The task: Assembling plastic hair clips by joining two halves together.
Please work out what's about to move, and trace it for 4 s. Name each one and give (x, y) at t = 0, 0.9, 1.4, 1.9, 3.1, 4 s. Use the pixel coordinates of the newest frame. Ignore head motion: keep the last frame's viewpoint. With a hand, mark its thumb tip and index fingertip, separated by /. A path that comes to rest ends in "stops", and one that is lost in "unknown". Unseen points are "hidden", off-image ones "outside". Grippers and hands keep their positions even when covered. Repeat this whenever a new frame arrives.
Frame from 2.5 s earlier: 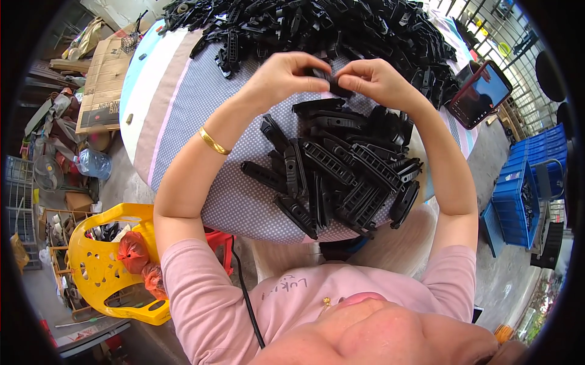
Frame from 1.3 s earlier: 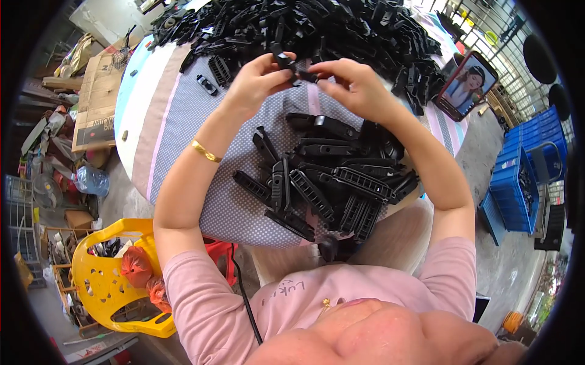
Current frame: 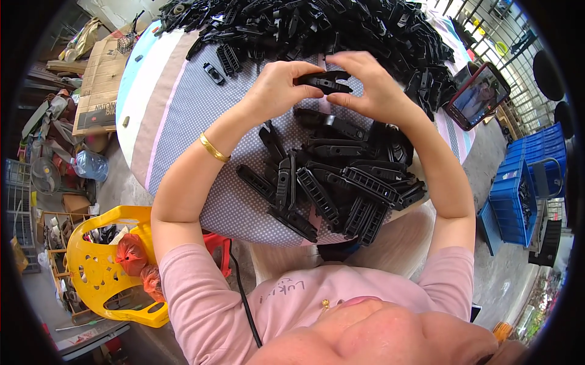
black plastic hair clip: (324, 84) (329, 112) stops
black plastic hair clip: hidden hidden (278, 49) (309, 61) (333, 79) (347, 100)
black plastic hair clip half: hidden hidden (323, 71) (338, 61) hidden hidden
left hand: (318, 92)/(321, 73) (244, 54)/(216, 53) (273, 59)/(263, 49) (308, 61)/(313, 56) (319, 89)/(322, 69) (258, 69)/(242, 57)
right hand: (335, 86)/(334, 56) (350, 65)/(326, 48) (330, 81)/(321, 65) (334, 74)/(331, 49) (335, 93)/(337, 74) (362, 71)/(363, 61)

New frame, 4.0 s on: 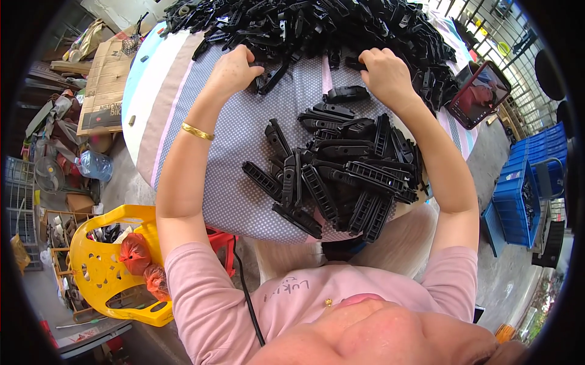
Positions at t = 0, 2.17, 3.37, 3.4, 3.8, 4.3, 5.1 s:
black plastic hair clip: (259, 75) (335, 119) (327, 129) stops
black plastic hair clip: hidden hidden (326, 78) (330, 79) (331, 86) (334, 82) (353, 104)
left hand: (262, 70)/(246, 58) (323, 112)/(333, 97) (319, 63)/(328, 68) (323, 71)/(328, 70) (326, 92)/(329, 70) (331, 98)/(335, 76) (267, 69)/(260, 54)
right hand: (364, 71)/(365, 61) (383, 46)/(375, 30) (340, 74)/(334, 64) (339, 76)/(334, 65) (340, 88)/(340, 58) (348, 85)/(344, 68) (362, 61)/(363, 41)

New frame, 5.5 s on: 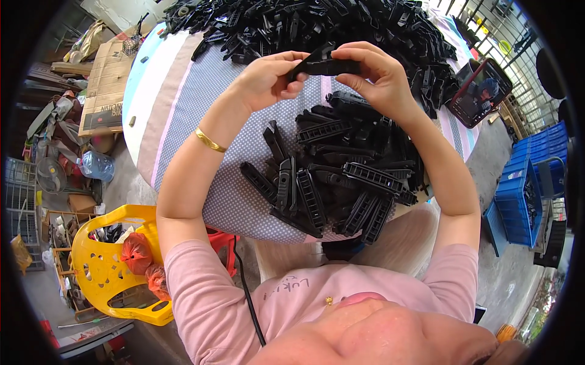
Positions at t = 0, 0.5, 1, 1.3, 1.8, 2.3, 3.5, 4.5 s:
black plastic hair clip: (309, 62) (322, 68) (329, 81) (334, 76) (352, 96) (332, 111) stops
black plastic hair clip half: hidden hidden hidden hidden hidden (253, 52) (313, 66) (330, 71)
left hand: (296, 59)/(310, 58) (314, 57)/(321, 75) (325, 92)/(319, 73) (331, 89)/(327, 70) (334, 99)/(339, 91) (260, 62)/(245, 39) (328, 79)/(327, 61) (323, 80)/(324, 55)
right hand: (342, 78)/(335, 56) (341, 83)/(333, 63) (335, 96)/(333, 67) (344, 85)/(340, 68) (362, 58)/(362, 45) (354, 70)/(353, 59) (343, 72)/(345, 50) (336, 93)/(335, 62)

